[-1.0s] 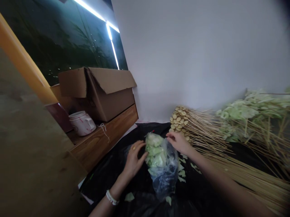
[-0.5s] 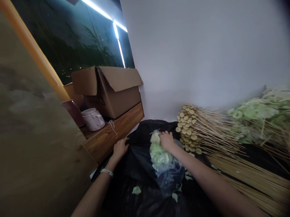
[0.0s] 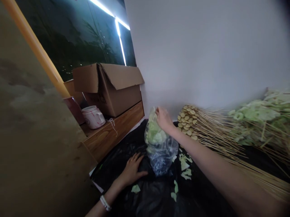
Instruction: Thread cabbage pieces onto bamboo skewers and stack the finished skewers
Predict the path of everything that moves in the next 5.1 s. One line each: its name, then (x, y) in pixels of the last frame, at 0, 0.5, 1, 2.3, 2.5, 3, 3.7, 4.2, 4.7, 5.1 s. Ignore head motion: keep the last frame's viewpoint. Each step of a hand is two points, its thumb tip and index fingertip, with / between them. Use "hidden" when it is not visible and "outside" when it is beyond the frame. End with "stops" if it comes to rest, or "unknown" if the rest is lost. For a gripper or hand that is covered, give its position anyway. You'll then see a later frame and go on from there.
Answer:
clear plastic bag of cabbage: (160, 142) (159, 148) (162, 152) (149, 155) (149, 155) (152, 148) (149, 147) (146, 146) stops
pale folded cabbage piece: hidden hidden hidden hidden hidden (178, 162) (180, 158) (182, 156) (185, 155) (186, 160)
left hand: (146, 168)/(144, 156) (128, 153)/(133, 149) (153, 145)/(147, 139) (127, 142)/(118, 136) (144, 152)/(136, 140) (147, 129)/(146, 130) (150, 150)/(154, 143) (176, 148)/(179, 143) (186, 158)/(182, 155) (189, 164)/(185, 161)
right hand: (159, 113)/(156, 113) (161, 113)/(159, 114) (160, 121)/(159, 122) (177, 153)/(174, 152) (168, 158)/(167, 158) (172, 140)/(170, 142) (171, 162)/(166, 158) (186, 157)/(185, 155) (187, 158)/(185, 157) (187, 162)/(187, 161)

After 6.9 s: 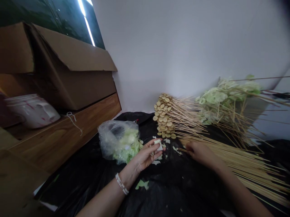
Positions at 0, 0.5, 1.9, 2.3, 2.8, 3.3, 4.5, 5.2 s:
pale folded cabbage piece: (158, 145) (161, 147) (161, 151) (164, 150) (161, 144) stops
bamboo skewer: (185, 150) (173, 148) (173, 154) (173, 154) (173, 145) (171, 147) (171, 150) (171, 151)
left hand: (160, 145)/(160, 140) (164, 151)/(162, 144) (168, 157)/(166, 150) (166, 152)/(166, 148) (161, 146)/(162, 139) (161, 145)/(160, 138) (160, 144)/(163, 144) (162, 144)/(165, 145)
right hand: (191, 152)/(191, 154) (172, 149)/(166, 143) (166, 160)/(160, 147) (167, 157)/(164, 150) (176, 147)/(172, 146) (174, 150)/(170, 147) (173, 150)/(168, 151) (172, 151)/(166, 151)

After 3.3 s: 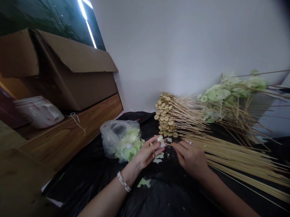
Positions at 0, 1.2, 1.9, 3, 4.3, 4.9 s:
left hand: (162, 144)/(161, 137) (161, 142)/(165, 142) (163, 142)/(166, 143) (160, 144)/(159, 140) (155, 145)/(159, 137) (158, 142)/(155, 138)

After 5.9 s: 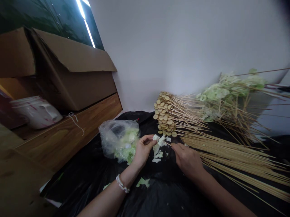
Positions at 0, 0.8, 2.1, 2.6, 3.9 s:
right hand: (176, 149)/(171, 148) (173, 149)/(171, 154) (176, 144)/(173, 144) (172, 149)/(169, 150) (170, 149)/(169, 156)

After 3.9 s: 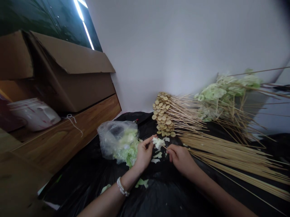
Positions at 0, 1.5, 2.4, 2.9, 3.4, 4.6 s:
pale folded cabbage piece: (159, 143) (158, 141) (158, 142) (158, 140) (158, 140) (166, 132)
bamboo skewer: (168, 149) (168, 146) (168, 149) (169, 145) (168, 147) (175, 139)
left hand: (155, 141)/(157, 136) (151, 136)/(154, 135) (154, 140)/(155, 138) (153, 137)/(151, 134) (153, 137)/(152, 134) (158, 149)/(160, 148)
right hand: (169, 150)/(168, 156) (170, 149)/(167, 154) (168, 149)/(168, 159) (171, 148)/(169, 153) (170, 148)/(170, 157) (176, 141)/(174, 146)

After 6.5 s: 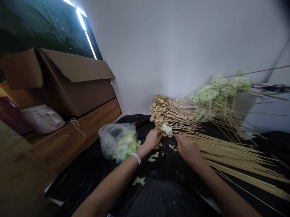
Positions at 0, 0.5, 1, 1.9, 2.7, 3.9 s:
pale folded cabbage piece: (167, 130) (164, 131) (164, 132) (163, 133) (157, 141) (157, 141)
bamboo skewer: (175, 136) (174, 136) (173, 138) (173, 138) (166, 145) (165, 146)
small cabbage scrap: (152, 160) (152, 160) (152, 161) (151, 160) (150, 136) (152, 137)
left hand: (162, 135)/(164, 136) (151, 157)/(153, 158) (152, 158)/(154, 159) (151, 161)/(151, 160) (150, 136)/(150, 134) (150, 139)/(151, 134)
right hand: (177, 138)/(175, 140) (175, 140)/(175, 142) (175, 140)/(174, 141) (175, 140)/(174, 142) (168, 146)/(166, 150) (167, 147)/(165, 153)

